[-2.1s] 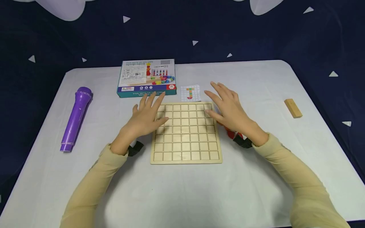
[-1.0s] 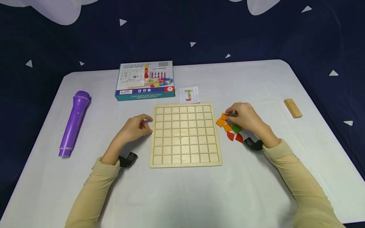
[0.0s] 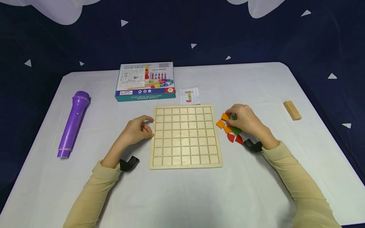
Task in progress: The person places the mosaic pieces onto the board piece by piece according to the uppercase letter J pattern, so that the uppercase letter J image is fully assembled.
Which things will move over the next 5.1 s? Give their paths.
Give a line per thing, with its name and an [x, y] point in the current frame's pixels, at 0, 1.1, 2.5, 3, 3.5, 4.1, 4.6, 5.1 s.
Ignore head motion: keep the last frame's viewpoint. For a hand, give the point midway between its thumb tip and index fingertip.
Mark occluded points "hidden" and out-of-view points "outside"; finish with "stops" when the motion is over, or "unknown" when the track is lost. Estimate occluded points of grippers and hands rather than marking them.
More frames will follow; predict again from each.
orange square tile: [225, 117] [193, 116] [175, 118] stops
right hand: [228, 118] [194, 117] [175, 119] [183, 113] [206, 111] [228, 112] [239, 116] [241, 118]

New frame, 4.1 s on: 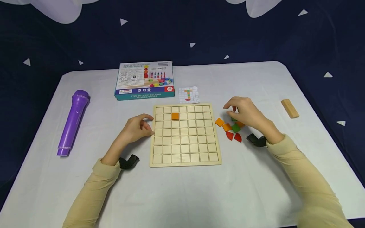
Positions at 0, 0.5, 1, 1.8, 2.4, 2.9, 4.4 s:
green square tile: [234, 118] [234, 118] [234, 118] [232, 117] [225, 112] [212, 110] [186, 116]
right hand: [227, 110] [237, 114] [239, 117] [236, 117] [227, 113] [215, 111] [188, 116]

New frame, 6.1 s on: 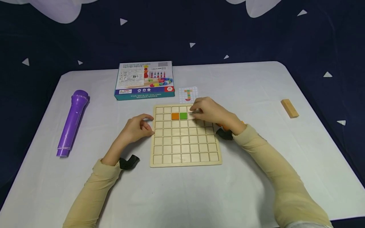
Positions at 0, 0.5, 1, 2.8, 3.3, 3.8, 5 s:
orange square tile: [220, 122] [220, 122] [220, 122] [220, 121] [217, 118] [208, 117] [194, 116]
right hand: [192, 114] [206, 113] [217, 114] [222, 122] [218, 118] [208, 118] [195, 116]

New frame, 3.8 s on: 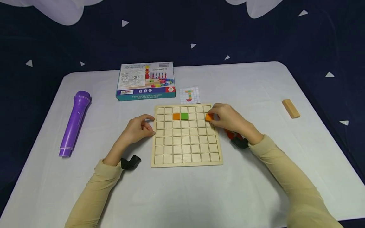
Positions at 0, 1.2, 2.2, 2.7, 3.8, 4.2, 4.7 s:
orange square tile: [209, 117] [195, 116] [192, 116] stops
right hand: [209, 118] [195, 116] [192, 117] [197, 115] [222, 118] [229, 122] [231, 127]

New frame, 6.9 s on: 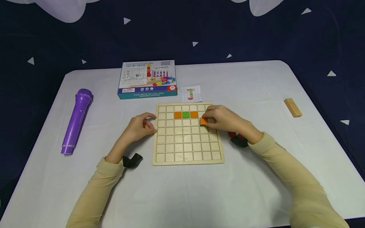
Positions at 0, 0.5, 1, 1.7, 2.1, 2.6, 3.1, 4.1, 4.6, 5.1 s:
orange square tile: [204, 122] [196, 122] [191, 122] [188, 122] stops
right hand: [204, 122] [196, 122] [192, 123] [188, 123] [187, 124] [190, 122] [205, 118] [233, 117] [242, 121] [241, 125]

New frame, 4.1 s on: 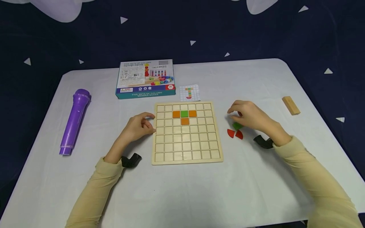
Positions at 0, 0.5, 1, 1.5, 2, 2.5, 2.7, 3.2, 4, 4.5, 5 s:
green square tile: [237, 125] [237, 125] [237, 126] [236, 126] [232, 123] [220, 121] [216, 122] [206, 124] [194, 126] [191, 127] [189, 128]
right hand: [231, 116] [240, 119] [239, 124] [238, 126] [234, 124] [222, 122] [218, 123] [208, 125] [196, 127] [193, 129] [191, 130]

